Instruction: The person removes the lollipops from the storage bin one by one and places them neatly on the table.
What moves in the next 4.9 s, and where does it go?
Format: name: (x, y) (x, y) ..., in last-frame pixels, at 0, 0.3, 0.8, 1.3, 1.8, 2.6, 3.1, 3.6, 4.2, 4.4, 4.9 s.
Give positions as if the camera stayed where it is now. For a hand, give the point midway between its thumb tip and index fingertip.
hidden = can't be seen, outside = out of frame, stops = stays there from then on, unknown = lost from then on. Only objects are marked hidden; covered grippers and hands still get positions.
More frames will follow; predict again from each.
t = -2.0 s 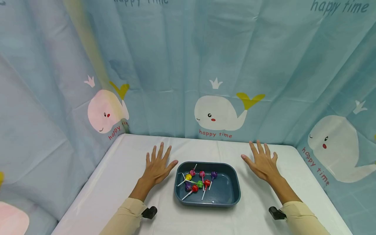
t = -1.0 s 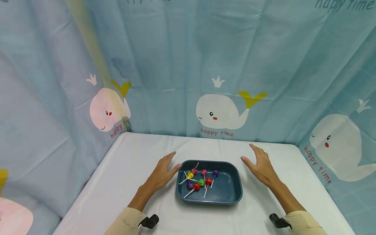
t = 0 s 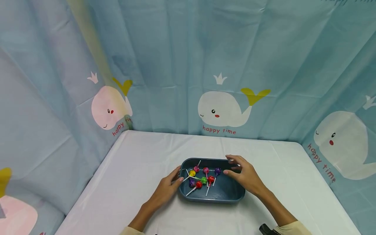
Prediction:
purple lollipop: (217, 171) (217, 171) (217, 171) (217, 171) (217, 175) (224, 171) (236, 167) (251, 168) (262, 173) (262, 175) (262, 177)
right hand: (221, 165) (217, 168) (213, 169) (212, 173) (214, 176) (221, 171) (233, 168) (248, 168) (258, 175) (260, 177) (259, 178)

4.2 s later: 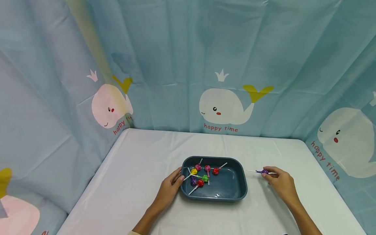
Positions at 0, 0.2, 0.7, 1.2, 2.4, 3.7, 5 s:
right hand: (261, 173) (262, 175) (261, 177) (262, 175) (241, 166) (220, 164) (212, 172)

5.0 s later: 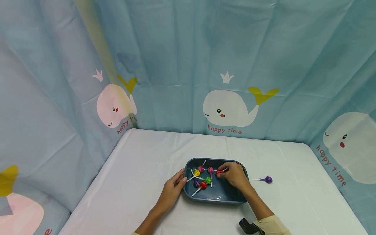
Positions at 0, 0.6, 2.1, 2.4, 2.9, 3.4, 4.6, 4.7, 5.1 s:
red lollipop: (219, 173) (219, 174) (227, 166) (235, 164) (248, 166) (261, 172) (273, 188) stops
right hand: (215, 174) (215, 177) (221, 167) (230, 163) (244, 165) (258, 172) (271, 188) stops

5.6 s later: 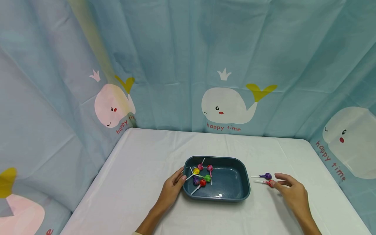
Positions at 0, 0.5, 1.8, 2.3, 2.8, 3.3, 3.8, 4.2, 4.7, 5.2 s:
pink lollipop: (210, 168) (210, 168) (210, 168) (210, 168) (210, 168) (210, 169) (214, 173) (217, 172) (222, 172) (228, 171)
right hand: (271, 179) (262, 171) (225, 167) (214, 166) (208, 168) (204, 170) (208, 173) (211, 173) (216, 173) (222, 172)

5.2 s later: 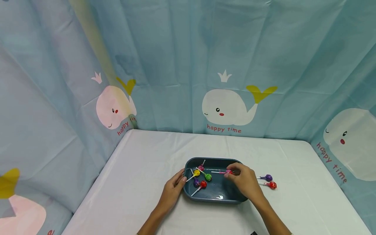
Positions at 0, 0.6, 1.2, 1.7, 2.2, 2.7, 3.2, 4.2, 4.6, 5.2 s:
pink lollipop: (229, 172) (238, 173) (249, 176) (260, 178) (273, 185) (275, 191) (275, 192) hidden hidden (275, 194)
right hand: (223, 174) (234, 173) (244, 176) (257, 177) (270, 184) (274, 191) (273, 193) (261, 180) (250, 176) (234, 174)

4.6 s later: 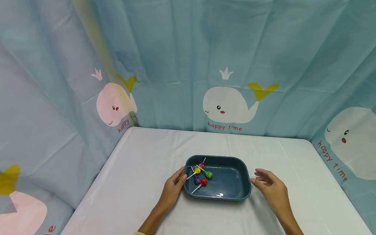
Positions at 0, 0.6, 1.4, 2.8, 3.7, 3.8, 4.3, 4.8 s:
green lollipop: (209, 174) (209, 174) (209, 174) (208, 174) (220, 169) (222, 169) (235, 172) (250, 177)
right hand: (251, 174) (235, 172) (217, 169) (205, 175) (215, 171) (218, 170) (231, 172) (246, 177)

